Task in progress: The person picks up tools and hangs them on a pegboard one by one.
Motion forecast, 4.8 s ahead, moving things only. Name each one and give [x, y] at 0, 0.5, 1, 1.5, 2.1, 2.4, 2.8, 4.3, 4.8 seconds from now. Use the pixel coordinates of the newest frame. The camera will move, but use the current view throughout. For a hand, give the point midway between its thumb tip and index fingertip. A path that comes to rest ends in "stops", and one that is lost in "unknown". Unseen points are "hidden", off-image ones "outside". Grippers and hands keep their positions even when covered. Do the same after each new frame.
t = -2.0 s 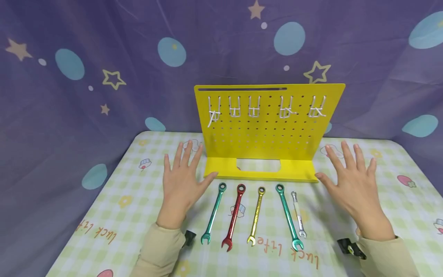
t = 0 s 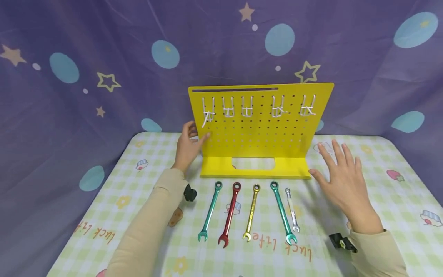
small silver wrench: [292, 210] [292, 210] [292, 210] [292, 210] [292, 210] [292, 210] [293, 211] [316, 161] [319, 141]
right hand: [311, 157] [306, 156] [298, 166] [294, 184] [289, 201] [287, 204] [286, 206] [310, 160] [313, 138]

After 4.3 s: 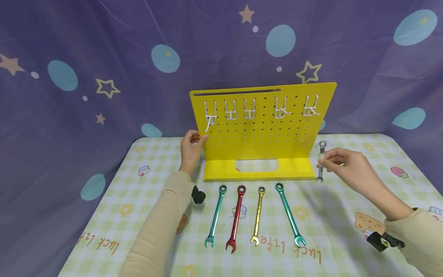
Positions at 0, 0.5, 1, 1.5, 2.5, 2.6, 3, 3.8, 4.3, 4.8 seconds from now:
small silver wrench: [321, 162] [324, 141] [320, 132] [320, 132] [310, 125] [309, 125] [306, 124] stops
right hand: [315, 161] [318, 138] [314, 129] [314, 129] [304, 123] [304, 122] [305, 126] [289, 173] [283, 193] [280, 204]

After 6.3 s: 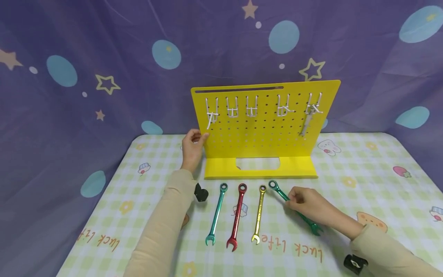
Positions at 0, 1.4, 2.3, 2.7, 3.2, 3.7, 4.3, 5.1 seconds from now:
large green wrench: [295, 207] [298, 161] [298, 141] [295, 139] [296, 139] [290, 136] [285, 132] [279, 128]
right hand: [282, 203] [289, 159] [289, 137] [287, 135] [287, 134] [282, 132] [280, 128] [298, 123]

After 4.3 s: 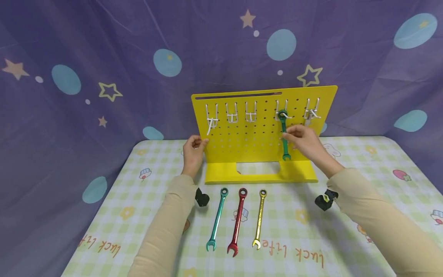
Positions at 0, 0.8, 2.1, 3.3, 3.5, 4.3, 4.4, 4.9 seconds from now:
gold wrench: [260, 219] [260, 219] [260, 219] [260, 219] [260, 219] [259, 213] [258, 213] [254, 208]
left hand: [201, 140] [201, 140] [200, 139] [249, 204] [255, 209] [254, 211] [254, 211] [252, 205]
right hand: [279, 133] [296, 128] [312, 127] stops

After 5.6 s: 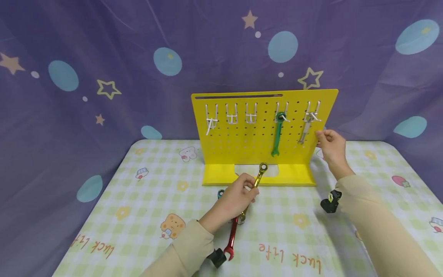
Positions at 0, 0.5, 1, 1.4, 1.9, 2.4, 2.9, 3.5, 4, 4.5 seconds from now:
gold wrench: [252, 192] [252, 157] [247, 144] [247, 139] [245, 136] [249, 134] stops
left hand: [254, 187] [251, 155] [245, 139] [245, 134] [242, 133] [241, 140] [236, 144] [230, 186] [233, 209] [234, 211]

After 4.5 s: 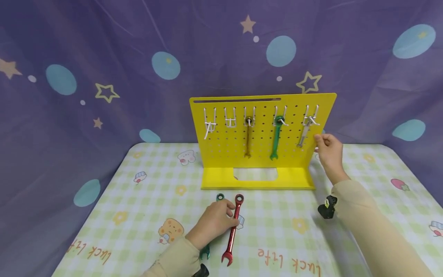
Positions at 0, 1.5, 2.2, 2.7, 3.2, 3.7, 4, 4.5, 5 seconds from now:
red wrench: [234, 229] [232, 226] [231, 224] [227, 223] [228, 211] [229, 190] [228, 176] [229, 161] [230, 151]
left hand: [232, 215] [233, 219] [232, 216] [229, 212] [229, 195] [226, 173] [227, 161] [228, 148] [229, 141]

